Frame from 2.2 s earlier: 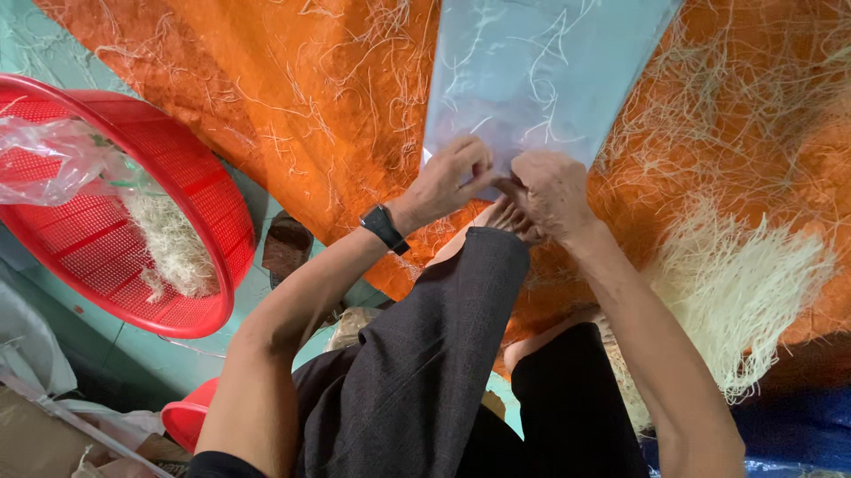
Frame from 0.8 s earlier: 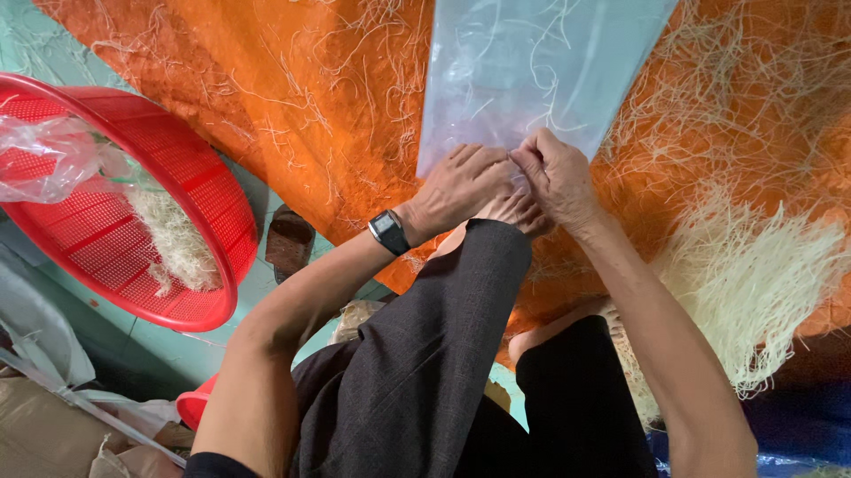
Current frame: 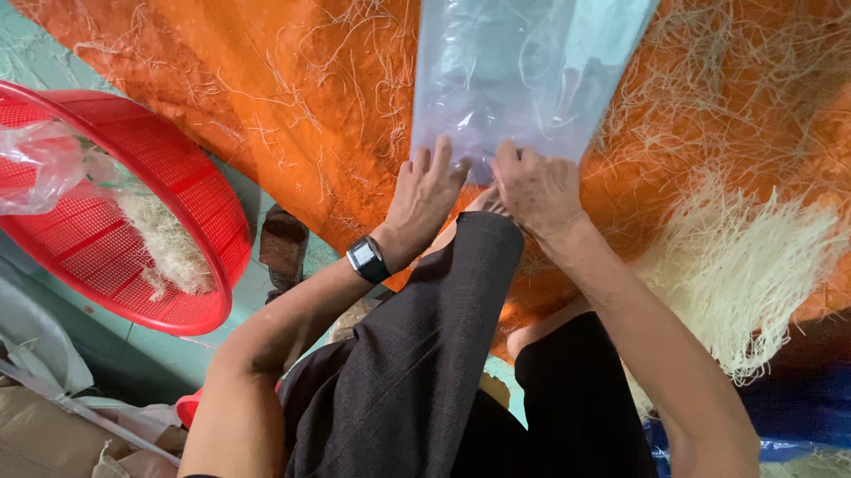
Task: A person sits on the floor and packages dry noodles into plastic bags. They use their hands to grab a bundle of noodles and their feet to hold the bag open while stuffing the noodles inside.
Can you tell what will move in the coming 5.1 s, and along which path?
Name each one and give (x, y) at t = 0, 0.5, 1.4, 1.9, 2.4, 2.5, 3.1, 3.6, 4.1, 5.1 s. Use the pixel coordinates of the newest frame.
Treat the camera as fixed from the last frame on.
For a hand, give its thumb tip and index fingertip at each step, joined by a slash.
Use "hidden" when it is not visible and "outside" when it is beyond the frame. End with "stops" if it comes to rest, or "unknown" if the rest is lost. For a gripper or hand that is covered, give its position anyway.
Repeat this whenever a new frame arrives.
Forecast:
clear plastic bag: (519, 69) (517, 83) (532, 64) (538, 61) (536, 67) (537, 62) (540, 61) (530, 35) (526, 27) (529, 33)
large bundle of dry noodles: (738, 272) (738, 272) (738, 272) (738, 272) (741, 278) (748, 275) (701, 274) (645, 262) (590, 189) (486, 177)
left hand: (446, 185)/(465, 164) (450, 178)/(478, 153) (451, 184)/(477, 141) (466, 180)/(475, 143) (469, 182)/(474, 137) (466, 181)/(471, 136) (465, 182)/(478, 138) (478, 169)/(496, 150) (477, 161)/(519, 128) (450, 162)/(456, 165)
right hand: (495, 168)/(513, 172) (526, 166)/(543, 165) (677, 288)/(828, 279) (647, 244)/(788, 238) (676, 237)/(812, 233) (681, 235)/(812, 234) (660, 232)/(756, 209) (594, 275)/(630, 221) (522, 216)/(507, 195) (480, 136)/(489, 134)

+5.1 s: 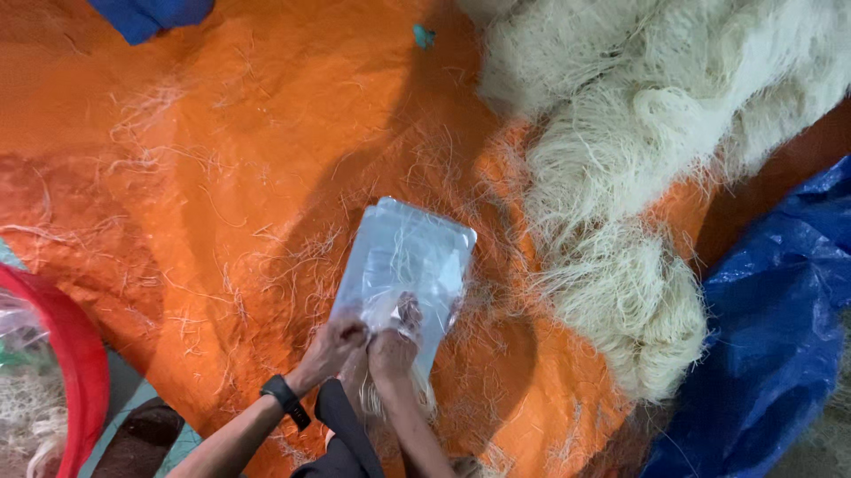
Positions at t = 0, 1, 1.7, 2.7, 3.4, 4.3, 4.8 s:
clear plastic bag: (415, 276) (411, 299) (403, 287) (425, 287) (479, 404) (479, 382) (482, 382)
large bundle of dry noodles: (396, 348) (393, 359) (390, 292) (420, 293) (482, 379) (494, 377) (498, 373)
left hand: (364, 344)/(368, 346) (371, 394)/(359, 395) (375, 379)/(370, 372) (377, 364)/(380, 324) (463, 400)/(473, 341) (467, 373)/(475, 363) (463, 400)/(467, 409)
right hand: (383, 329)/(389, 328) (399, 409)/(413, 391) (386, 350)/(391, 340) (394, 386)/(402, 393) (502, 406)/(514, 406) (450, 393)/(450, 385) (501, 444)/(498, 408)

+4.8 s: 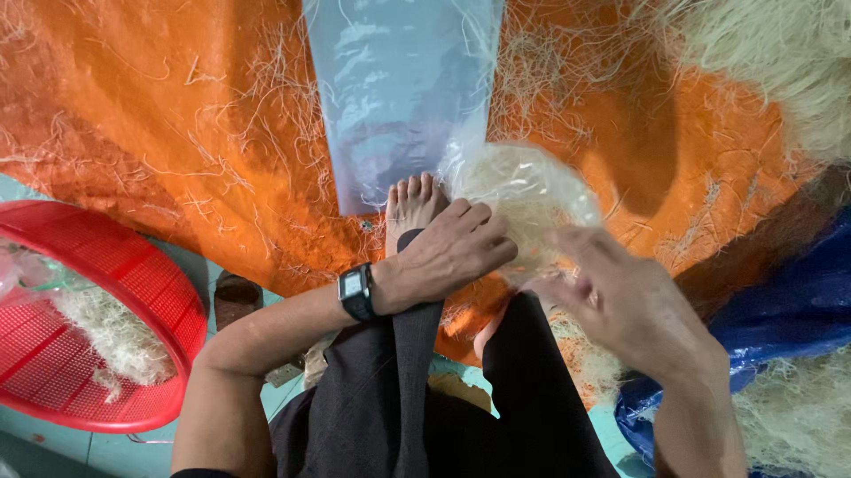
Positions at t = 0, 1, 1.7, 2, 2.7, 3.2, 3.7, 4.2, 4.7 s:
clear plastic bag: (521, 210) (582, 195) (573, 213) (565, 190) (671, 253) (669, 237) (649, 240) (644, 246) (620, 231)
large bundle of dry noodles: (525, 210) (577, 201) (575, 199) (573, 184) (677, 250) (672, 242) (652, 240) (650, 252) (621, 214)
handful of loose noodle scraps: (585, 339) (585, 339) (585, 339) (585, 339) (586, 325) (621, 335) (613, 346) (616, 352) (705, 295)
left hand: (495, 240)/(499, 252) (552, 182)/(573, 129) (551, 288)/(580, 246) (538, 236)/(555, 239) (644, 289)/(661, 292) (642, 256)/(671, 258) (625, 254)/(643, 255) (621, 264)/(632, 264) (596, 304)/(612, 295)
right hand: (547, 295)/(545, 245) (618, 219)/(664, 197) (596, 237)/(608, 222) (654, 279)/(708, 268) (597, 365)/(618, 350) (616, 372)/(636, 355) (615, 377)/(631, 369) (632, 401)/(630, 390) (724, 341)/(741, 330)

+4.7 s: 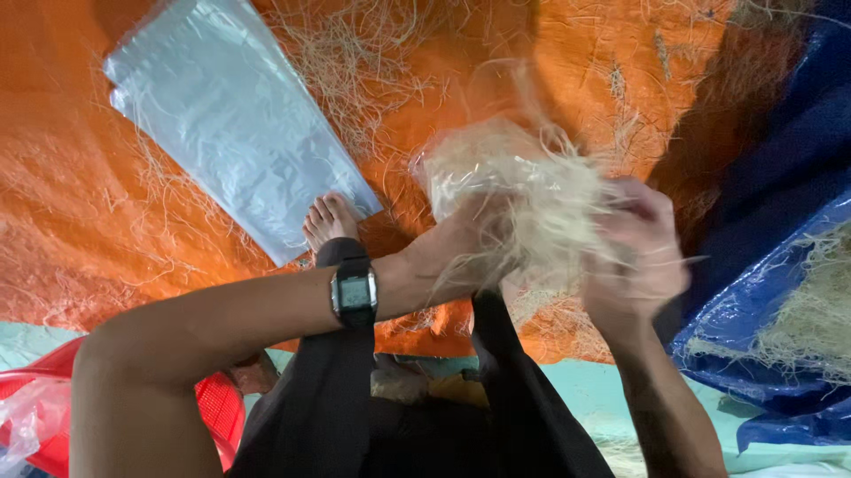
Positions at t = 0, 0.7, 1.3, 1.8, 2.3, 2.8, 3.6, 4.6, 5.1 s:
clear plastic bag: (489, 179) (505, 183) (532, 191) (507, 181) (511, 172) (521, 171) (565, 180) hidden hidden
large bundle of dry noodles: (481, 162) (483, 162) (529, 173) (477, 156) (503, 163) (513, 161) (565, 180) hidden hidden
handful of loose noodle scraps: (556, 219) (526, 219) (549, 223) (540, 206) (528, 185) (536, 183) (582, 201) hidden hidden
left hand: (496, 264)/(513, 247) (499, 263)/(484, 266) (526, 195)/(518, 122) (543, 224)/(551, 210) (512, 206)/(501, 211) (500, 217)/(488, 229) (470, 203)/(465, 211) (393, 211)/(405, 175) (420, 231)/(429, 207)
right hand: (595, 262)/(617, 241) (542, 245)/(503, 230) (508, 231)/(506, 213) (530, 253)/(522, 234) (562, 196)/(595, 187) (537, 262)/(545, 221) (604, 283)/(587, 287) unknown

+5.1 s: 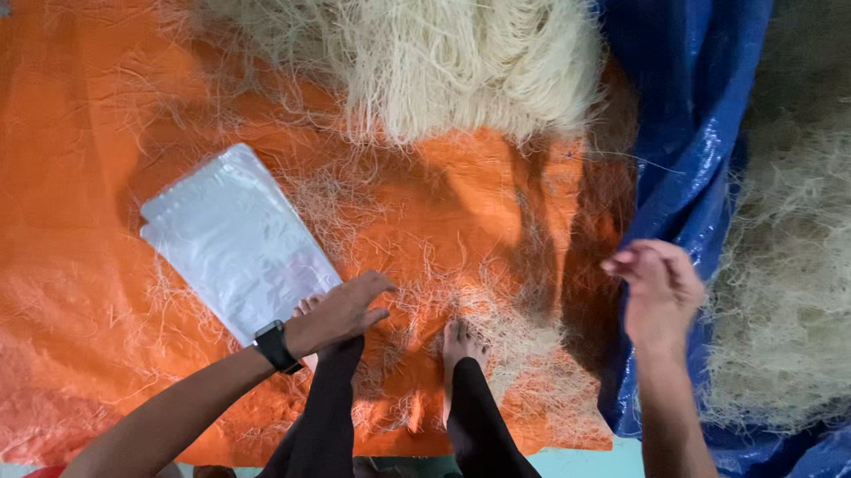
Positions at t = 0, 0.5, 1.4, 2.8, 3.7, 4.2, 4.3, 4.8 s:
small bundle of straight dry noodles: (552, 73) (552, 73) (583, 55) (555, 257) (442, 263) (452, 267) (451, 265) (458, 268)
left hand: (389, 318)/(396, 297) (417, 296)/(429, 276) (548, 91)/(582, 80) (458, 194)/(499, 196) (406, 305)/(405, 312) (410, 305)/(403, 292) (432, 326)/(440, 300) (424, 338)/(449, 309)
right hand: (645, 257)/(639, 253) (572, 132)/(581, 126) (562, 105)/(570, 123) (541, 337)/(542, 364) (441, 312)/(442, 338) (453, 316)/(447, 337) (452, 313)/(447, 340) (464, 323)/(458, 360)

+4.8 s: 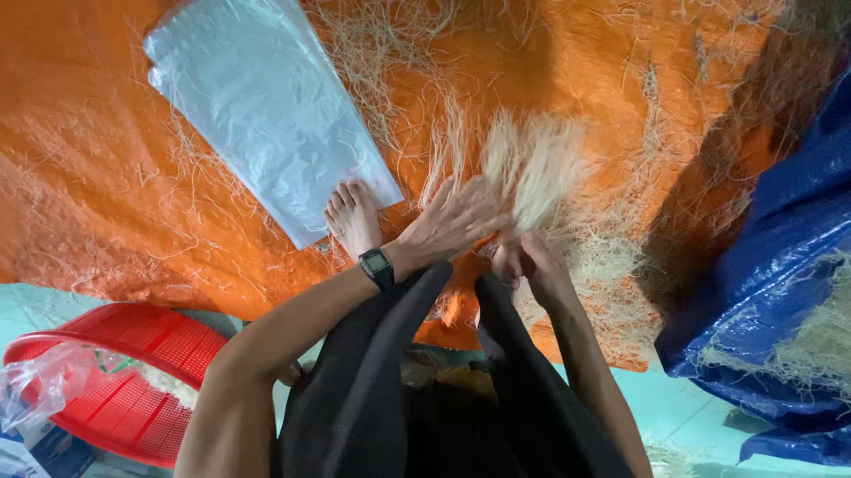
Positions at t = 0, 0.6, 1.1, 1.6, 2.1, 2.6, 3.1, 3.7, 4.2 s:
tangled clump of dry noodles: hidden hidden hidden outside outside (818, 350) (780, 341) (716, 323) (752, 359)
left hand: (473, 244)/(512, 220) (408, 243)/(419, 228) (384, 260)/(392, 243) (382, 228)/(391, 217) (410, 226)/(418, 217) (415, 227)/(426, 215) (401, 223)/(411, 215) (445, 241)/(466, 233) (723, 359)/outside
right hand: (526, 238)/(509, 276) (587, 275)/(593, 255) (698, 318)/(704, 304) outside outside (764, 340)/(836, 381) outside (718, 353)/(728, 336) (726, 373)/(780, 342)

